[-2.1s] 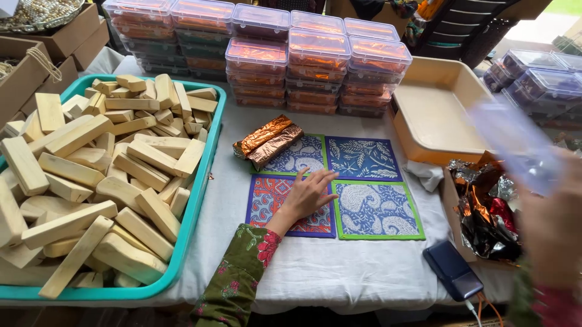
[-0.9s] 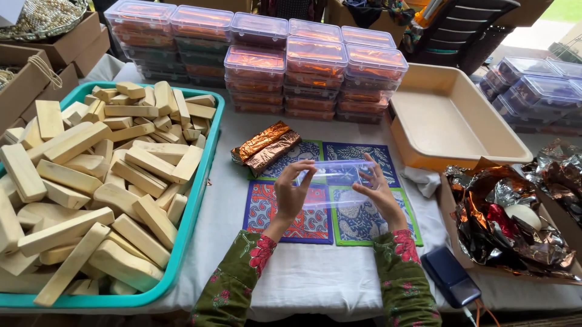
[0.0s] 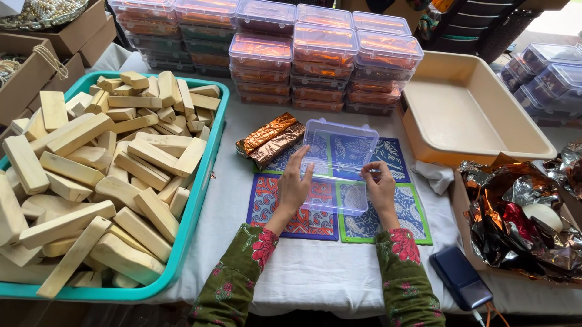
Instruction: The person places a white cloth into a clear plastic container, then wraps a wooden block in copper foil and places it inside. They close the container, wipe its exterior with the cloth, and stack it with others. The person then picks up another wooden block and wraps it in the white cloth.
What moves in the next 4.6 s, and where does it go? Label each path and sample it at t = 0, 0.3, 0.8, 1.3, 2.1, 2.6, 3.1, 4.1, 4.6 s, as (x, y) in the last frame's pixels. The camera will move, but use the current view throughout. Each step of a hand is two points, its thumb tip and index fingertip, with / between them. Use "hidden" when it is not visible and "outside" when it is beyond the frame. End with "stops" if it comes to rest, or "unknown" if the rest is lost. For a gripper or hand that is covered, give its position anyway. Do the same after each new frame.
clear hinged plastic container: (338, 174) (336, 173) (343, 199) stops
white cloth: (435, 175) (435, 175) (432, 174) (385, 155) (336, 174) (348, 166) (363, 181) (369, 158) (349, 177)
left hand: (312, 164)/(307, 146) (323, 170)/(304, 148) (314, 164)/(310, 154) (311, 162)/(312, 157) (327, 166)/(327, 167) (347, 155)/(344, 153) (344, 167)/(347, 158) (322, 144)/(313, 146) (352, 144)/(349, 131)
right hand: (364, 169)/(367, 167) (363, 167)/(361, 158) (413, 176)/(426, 172) (406, 163)/(411, 154) (371, 174)/(353, 153) (355, 172)/(368, 146) (391, 160)/(387, 158) (412, 128)/(414, 128) (358, 150)/(361, 135)

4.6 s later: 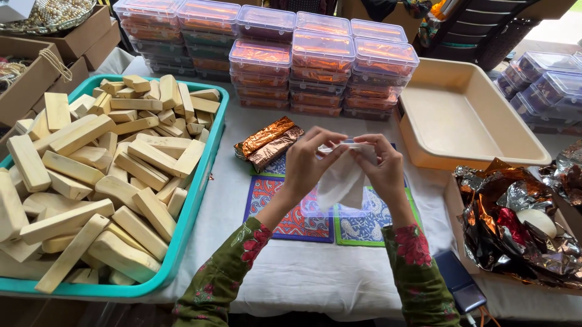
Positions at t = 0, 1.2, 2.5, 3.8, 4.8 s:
clear hinged plastic container: (320, 202) (320, 202) (320, 202) (324, 177) (312, 174)
white cloth: (342, 179) (351, 165) (353, 158) hidden (319, 186)
left hand: (346, 147)/(344, 135) (329, 162)/(324, 158) (313, 163)/(313, 153) (300, 172)/(299, 157) (299, 172)/(300, 158)
right hand: (353, 154)/(357, 139) (379, 143)/(375, 144) (358, 162)/(361, 151) (316, 205)/(311, 204) (315, 199)/(310, 199)

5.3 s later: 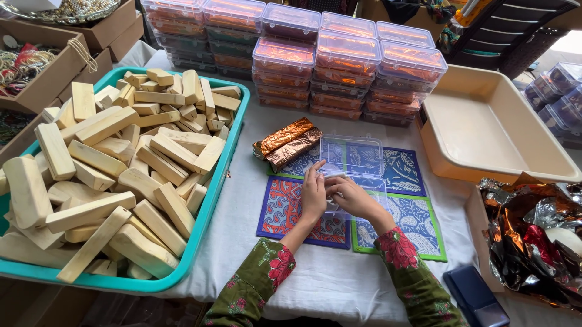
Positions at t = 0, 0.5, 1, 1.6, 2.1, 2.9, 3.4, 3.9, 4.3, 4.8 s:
white cloth: (348, 191) (361, 194) (356, 201) (347, 194) (339, 189) (343, 203) (350, 197) (357, 191) (341, 202) (332, 193)
right hand: (333, 197)/(325, 196) (361, 201)/(361, 195) (367, 212)/(365, 211) (333, 201)/(326, 196) (348, 189)/(343, 184) (355, 210)/(348, 209) (330, 191)/(327, 189) (361, 189)/(363, 188) (351, 209)/(347, 205) (335, 187)/(328, 183)

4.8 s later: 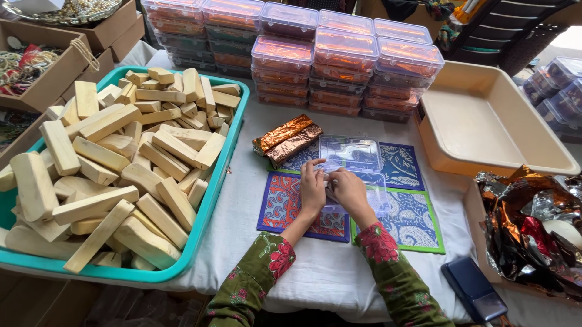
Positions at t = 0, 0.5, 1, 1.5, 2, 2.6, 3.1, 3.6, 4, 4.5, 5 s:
clear hinged plastic container: (353, 170) (349, 173) (351, 166) (357, 176) (358, 175) (361, 175) (355, 195) stops
white cloth: (331, 188) (351, 192) (336, 185) (442, 182) stops
block wrapped in dark copper-brown foil: (295, 145) (295, 145) (295, 145) (295, 145) (304, 139) (310, 133) (351, 150) (353, 151) (360, 152) (353, 158) (352, 173)
left hand: (320, 168)/(322, 161) (317, 168)/(321, 160) (318, 168)/(321, 160) (325, 169)/(322, 161) (299, 150)/(290, 137) (304, 154)/(292, 133) (337, 161)/(317, 150) (349, 166)/(331, 152) (352, 168)/(336, 150) (346, 162)/(344, 149) (324, 156)/(325, 152)
right hand: (334, 183)/(327, 179) (355, 195)/(358, 193) (341, 185)/(336, 180) (406, 166)/(414, 154) (350, 172)/(351, 160) (349, 173)/(352, 157) (369, 161)/(353, 154) (378, 161)/(356, 159) (371, 162)/(365, 160) (374, 162)/(371, 159) (370, 171)/(368, 168)

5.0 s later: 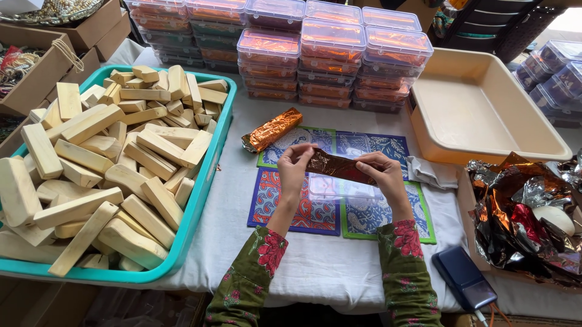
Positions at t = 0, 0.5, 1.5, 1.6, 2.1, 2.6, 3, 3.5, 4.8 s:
clear hinged plastic container: (338, 183) (338, 183) (338, 160) (341, 157) (336, 157) (336, 157) (335, 163) stops
block wrapped in dark copper-brown foil: (341, 167) (347, 182) (338, 187) (338, 188) (340, 171) (341, 176) (339, 181) (338, 186) (347, 186)
left hand: (312, 150)/(313, 146) (340, 174)/(334, 165) (315, 152)/(306, 148) (330, 162)/(313, 151) (338, 178)/(321, 145) (317, 158)/(306, 147) (311, 165)/(303, 152) (334, 167)/(328, 167) (338, 184)/(334, 178)
right hand: (359, 164)/(357, 161) (357, 172)/(353, 169) (347, 181)/(344, 180) (346, 182)/(344, 181) (359, 168)/(356, 165) (359, 170)/(356, 166) (356, 173)/(353, 170) (345, 179)/(342, 177) (365, 184)/(381, 166)

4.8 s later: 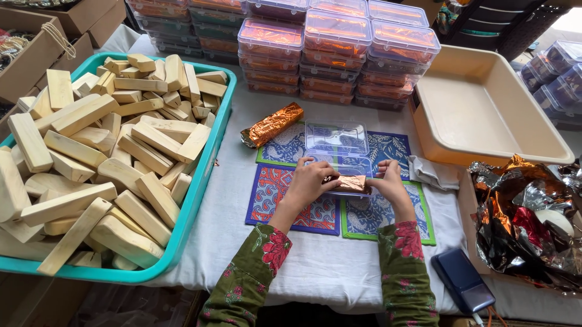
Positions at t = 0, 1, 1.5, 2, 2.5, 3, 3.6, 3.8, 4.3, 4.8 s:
clear hinged plastic container: (338, 161) (338, 161) (338, 161) (338, 161) (337, 161) (338, 160) (348, 150) (352, 150) (350, 140) (350, 140)
block wrapped in bright orange-copper foil: (273, 124) (273, 124) (273, 124) (273, 124) (273, 124) (273, 124) (280, 121) (284, 119) (355, 155) (356, 143)
left hand: (340, 181)/(337, 176) (310, 183)/(318, 156) (336, 180)/(329, 166) (338, 194)/(328, 178) (334, 203)/(328, 178) (304, 137)/(303, 131) (277, 136)/(263, 107) (287, 130)/(264, 112) (347, 157)/(333, 144) (354, 164)/(333, 140)
right hand: (367, 182)/(383, 164) (355, 180)/(348, 173) (355, 181)/(349, 174) (361, 179)/(355, 170) (354, 165)/(351, 158) (359, 157)/(358, 150) (372, 150)/(371, 143) (370, 151)/(371, 143) (381, 155)/(362, 144) (360, 159)/(356, 141)

